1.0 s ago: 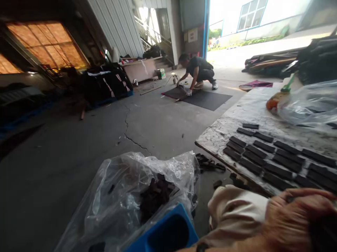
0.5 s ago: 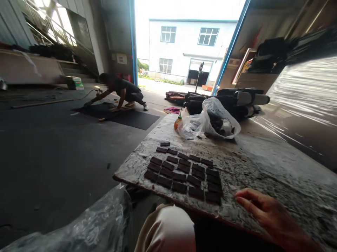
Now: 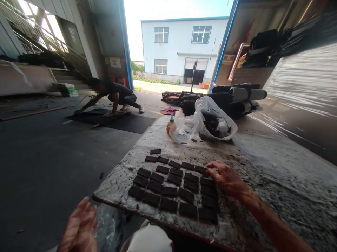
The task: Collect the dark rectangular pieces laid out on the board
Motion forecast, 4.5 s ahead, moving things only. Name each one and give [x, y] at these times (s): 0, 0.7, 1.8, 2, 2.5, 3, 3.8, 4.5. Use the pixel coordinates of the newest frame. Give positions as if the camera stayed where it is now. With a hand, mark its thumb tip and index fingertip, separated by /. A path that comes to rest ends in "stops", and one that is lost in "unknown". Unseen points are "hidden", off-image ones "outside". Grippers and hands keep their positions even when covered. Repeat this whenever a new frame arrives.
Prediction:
dark rectangular piece: [201, 169] [203, 171] [209, 183] [210, 182] [209, 182] [211, 192] [213, 204] [221, 194]
right hand: [207, 172]/[207, 170] [207, 172]/[211, 175] [210, 183]/[208, 183] [209, 183]/[208, 181] [210, 180]/[212, 179] [212, 194]/[209, 189] [217, 208]/[211, 203] [219, 203]/[219, 198]

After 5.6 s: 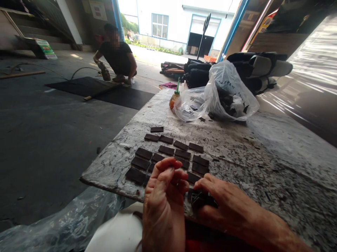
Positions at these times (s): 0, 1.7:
dark rectangular piece: [201, 199] [201, 188]
left hand: [174, 168]/[171, 162] [181, 172]/[178, 169]
right hand: [206, 210]/[195, 198] [195, 192]/[194, 190]

